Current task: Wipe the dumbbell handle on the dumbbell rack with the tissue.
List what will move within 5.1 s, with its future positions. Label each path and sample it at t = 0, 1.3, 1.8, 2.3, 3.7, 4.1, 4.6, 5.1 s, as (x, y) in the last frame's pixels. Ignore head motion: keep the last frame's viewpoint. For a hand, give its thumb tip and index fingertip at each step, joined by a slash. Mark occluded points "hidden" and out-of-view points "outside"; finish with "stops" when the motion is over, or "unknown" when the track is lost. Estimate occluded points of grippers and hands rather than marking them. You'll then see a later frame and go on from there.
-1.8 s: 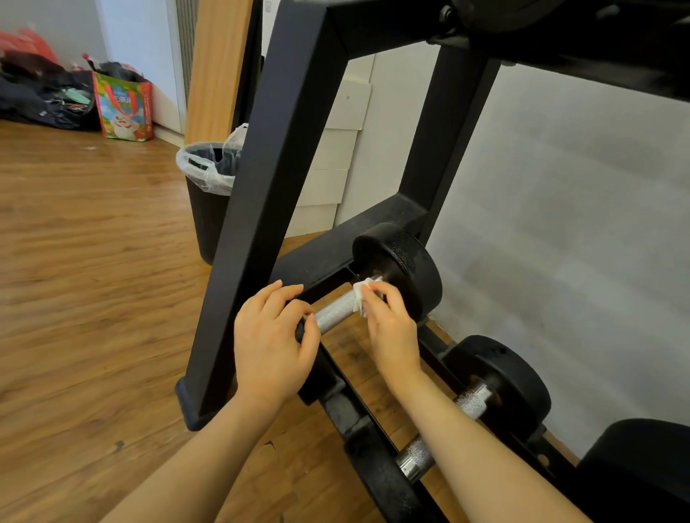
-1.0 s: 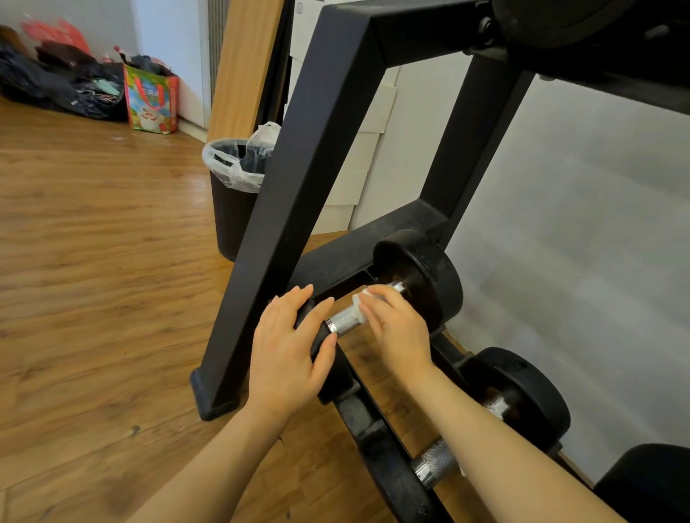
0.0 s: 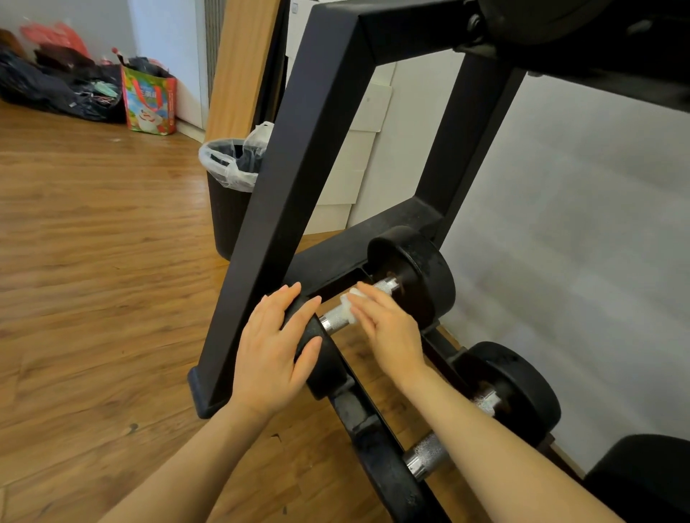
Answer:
small white tissue: (349, 305) (359, 306) (348, 317) (356, 316) (327, 321) (335, 315) (375, 295) (346, 303)
left hand: (316, 332)/(315, 296) (315, 330)/(313, 291) (316, 331)/(314, 292) (317, 331)/(314, 291) (311, 338)/(291, 294) stops
right hand: (356, 310)/(349, 292) (366, 312)/(360, 304) (360, 320)/(351, 310) (359, 321)/(358, 305) (334, 327)/(327, 305) (344, 331)/(340, 303) (374, 308)/(379, 284) (347, 317)/(347, 293)

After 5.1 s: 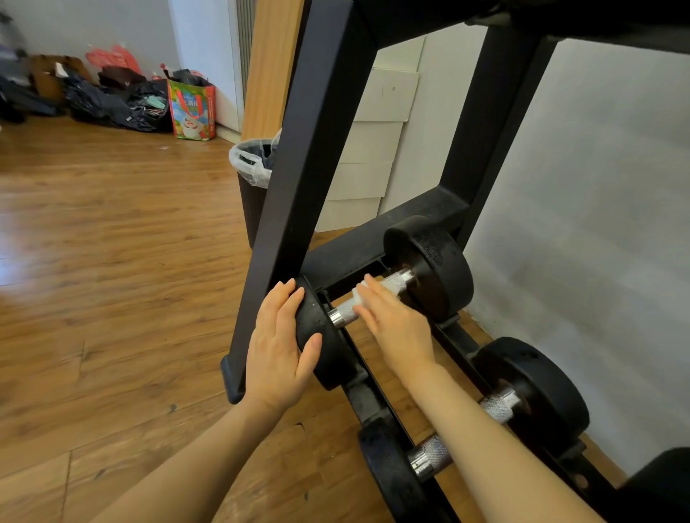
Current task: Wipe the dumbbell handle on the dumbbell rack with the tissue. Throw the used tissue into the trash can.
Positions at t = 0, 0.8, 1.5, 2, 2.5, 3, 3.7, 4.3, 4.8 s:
small white tissue: (359, 295) (344, 307) (348, 306) (358, 311) (425, 184) hidden outside outside outside
left hand: (317, 327)/(299, 286) (317, 327)/(300, 286) (317, 327)/(300, 286) (318, 331)/(299, 287) (277, 186)/(267, 126) unknown
right hand: (359, 309)/(360, 285) (351, 316)/(345, 296) (345, 316)/(350, 318) (363, 321)/(359, 311) (442, 183)/(423, 194) unknown

